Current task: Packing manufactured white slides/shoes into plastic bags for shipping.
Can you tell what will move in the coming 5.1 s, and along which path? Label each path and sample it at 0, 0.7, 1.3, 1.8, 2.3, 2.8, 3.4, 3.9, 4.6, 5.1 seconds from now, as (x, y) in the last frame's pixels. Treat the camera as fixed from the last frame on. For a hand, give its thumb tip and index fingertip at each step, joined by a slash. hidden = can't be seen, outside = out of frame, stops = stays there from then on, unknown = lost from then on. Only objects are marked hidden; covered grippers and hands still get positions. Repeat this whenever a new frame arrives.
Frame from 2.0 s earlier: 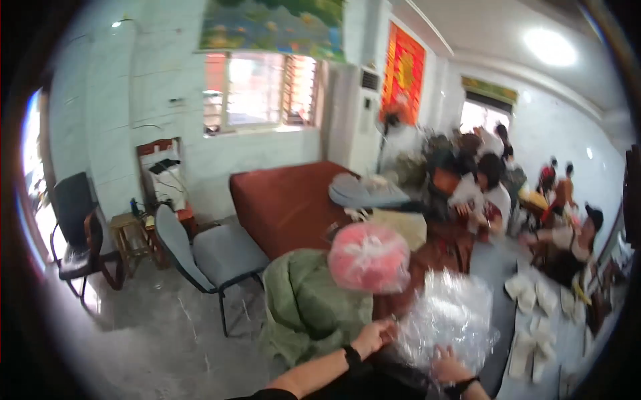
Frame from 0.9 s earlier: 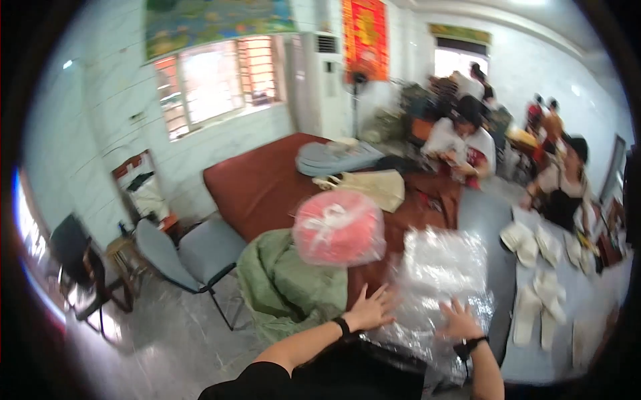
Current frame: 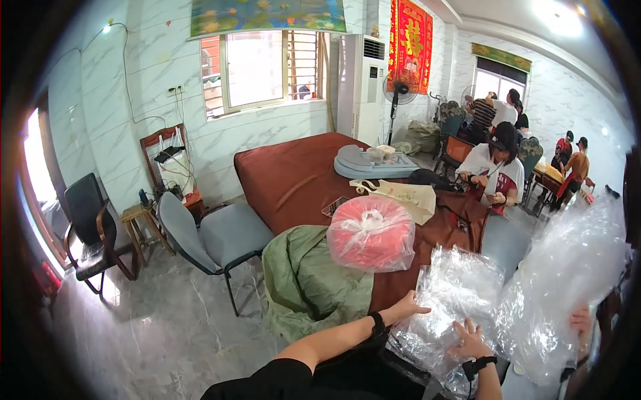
stack of clear plastic bags: (441, 335) (454, 294) (432, 326) (431, 337) (430, 337) (425, 330) (433, 340) (441, 337) (393, 334) hidden
loose bunch of clear plastic bags: (561, 285) (561, 285) (561, 285) (537, 315) (534, 309) (553, 322) (533, 308) (531, 308) (487, 317) (471, 324)
left hand: (431, 310)/(421, 296) (431, 305)/(432, 296) (417, 313)/(421, 296) (412, 319)/(414, 300) (413, 320)/(415, 301) (405, 317)/(412, 298) (410, 320)/(416, 300) (415, 310)/(422, 294) (419, 298)/(426, 296) (422, 273)/(421, 285)
right hand: (446, 354)/(457, 324) (461, 310)/(466, 282) (460, 355)/(479, 329) (450, 362)/(474, 329) (449, 362)/(477, 334) (448, 359)/(472, 332) (478, 356)/(490, 338) (513, 352)/(511, 354) (481, 390)/(459, 392) (481, 380)/(469, 384)

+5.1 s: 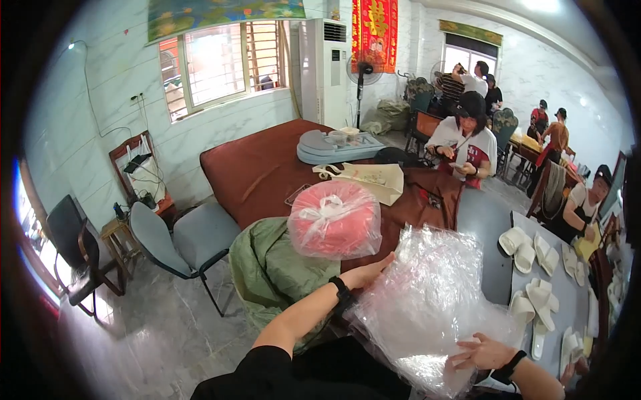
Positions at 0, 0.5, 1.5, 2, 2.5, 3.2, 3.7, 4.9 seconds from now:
stack of clear plastic bags: hidden hidden hidden (408, 344) (386, 355) (395, 368) (392, 354) (417, 286)
loose bunch of clear plastic bags: (426, 320) (424, 333) (429, 327) (430, 304) (428, 323) (426, 320) (407, 311) (428, 273)
thin stack of clear plastic bags: (441, 252) (441, 252) (441, 252) (441, 252) (441, 252) (441, 252) (437, 256) (520, 211)
left hand: (393, 256)/(395, 268) (385, 293)/(378, 270) (404, 267)/(398, 267) (395, 299)/(389, 249) (384, 305)/(376, 271) (387, 314)/(388, 278) (369, 311)/(368, 282) (381, 257)/(385, 250)
right hand: (469, 364)/(456, 368) (474, 359)/(453, 363) (413, 333)/(428, 304) (442, 275)/(462, 262) (405, 281)/(416, 267) (443, 337)/(448, 317) (465, 274)/(487, 267) (548, 258)/(551, 249)

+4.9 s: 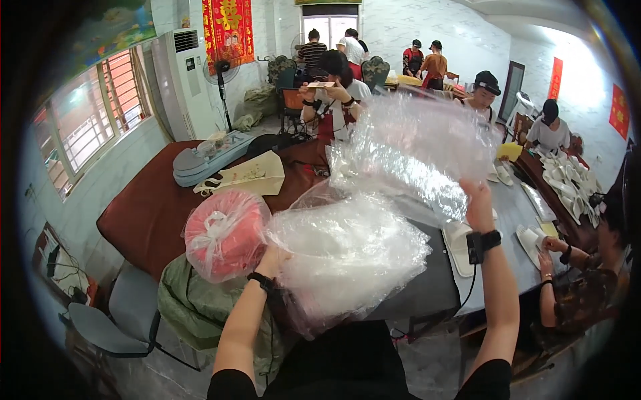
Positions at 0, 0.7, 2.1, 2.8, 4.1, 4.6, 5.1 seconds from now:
stack of clear plastic bags: (346, 262) (358, 282) (339, 269) stops
loose bunch of clear plastic bags: (351, 245) (360, 271) (365, 264) (363, 257) (453, 214) (379, 198) (365, 252)
thin stack of clear plastic bags: (416, 155) (383, 243) hidden hidden hidden hidden hidden
left hand: (297, 249)/(299, 241) (329, 246)/(298, 222) (343, 268)/(329, 240) (317, 250)/(312, 245) (352, 301)/(355, 278) (350, 299)/(352, 282) (330, 249)/(332, 224)
right hand: (469, 185)/(469, 176) (413, 275)/(407, 267) (386, 272)/(377, 245) (409, 246)/(400, 237) (492, 200)/(490, 190) (379, 242)/(359, 234) (352, 305)/(331, 297)

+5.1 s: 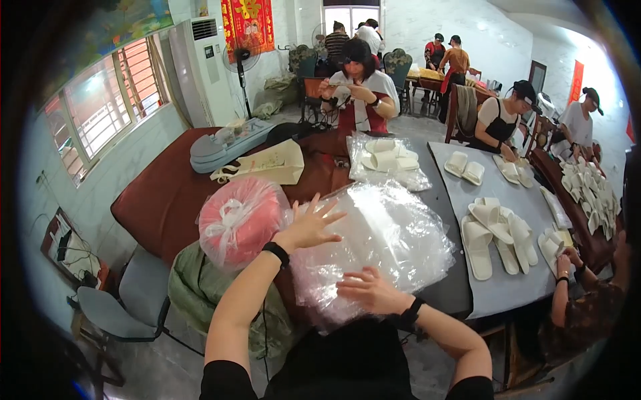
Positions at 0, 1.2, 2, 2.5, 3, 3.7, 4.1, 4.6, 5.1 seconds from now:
stack of clear plastic bags: (361, 260) (366, 259) (375, 259) (372, 245) (375, 246) (375, 248) (370, 249) (370, 241) (370, 241)
loose bunch of clear plastic bags: (376, 245) (375, 248) (375, 260) (373, 245) (376, 245) (375, 248) (370, 243) hidden hidden
left hand: (340, 240)/(343, 215) (337, 239)/(318, 224) (337, 252)/(316, 242) (348, 257)/(326, 244) (354, 255)/(328, 240) (342, 239)/(333, 245) (333, 236)/(325, 236) (370, 292)/(371, 260) (359, 287)/(362, 263)
right hand: (360, 300)/(339, 291) (430, 249)/(433, 228) (426, 233)/(444, 221) (409, 233)/(425, 209) (374, 264)/(376, 235) (416, 233)/(427, 230) (404, 235)/(420, 233) (418, 234)/(426, 202) (394, 272)/(392, 250)

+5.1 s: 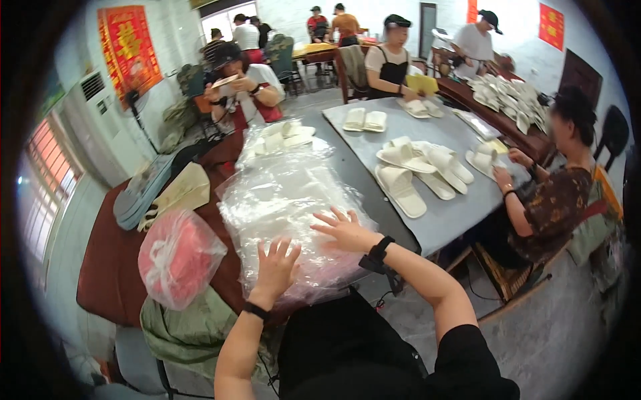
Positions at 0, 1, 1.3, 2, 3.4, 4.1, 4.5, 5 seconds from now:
pair of white slides: hidden (439, 167) (438, 172) (457, 170) (329, 210) (366, 200) (390, 241) (356, 280)
single clear plastic bag: (290, 230) (290, 230) (290, 230) (296, 233) (285, 243) (299, 237) (300, 235) (297, 232)
left hand: (302, 272)/(294, 248) (293, 289)/(293, 270) (291, 289)/(293, 270) (286, 286)/(288, 276) (308, 267)/(317, 266) (286, 285)/(285, 271) (298, 275)/(297, 272) (295, 259)/(293, 256)
right hand: (328, 244)/(318, 225) (434, 174)/(435, 168) (450, 174)/(450, 175) (458, 176)/(455, 168) (327, 209)/(323, 206) (380, 202)/(370, 192) (412, 260)/(402, 247) (369, 287)/(353, 281)

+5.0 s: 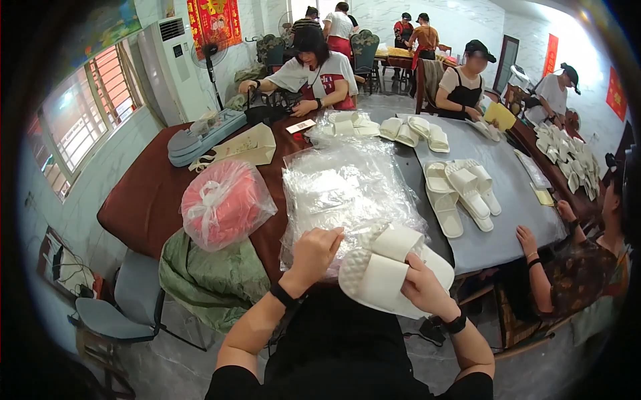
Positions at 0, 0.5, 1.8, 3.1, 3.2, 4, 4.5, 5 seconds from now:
pair of white slides: (393, 272) (392, 251) (349, 197) (349, 214) (349, 215) (345, 220) (327, 250) (302, 251)
single clear plastic bag: (348, 215) (346, 210) (348, 212) (348, 223) (348, 224) (348, 228) (340, 249) (322, 246)
left hand: (342, 238)/(340, 234) (344, 247)/(351, 234) (357, 261)/(372, 240) (307, 261)/(307, 261) (306, 254)/(305, 258) (346, 266)/(352, 241) (331, 276)/(339, 257) (234, 309)/(226, 296)
right hand: (401, 283)/(389, 272) (386, 259)/(386, 252) (345, 204)/(346, 202) (402, 251)/(402, 250) (402, 248)/(404, 250) (394, 244)/(392, 241) (371, 257)/(347, 256) (339, 274)/(331, 247)

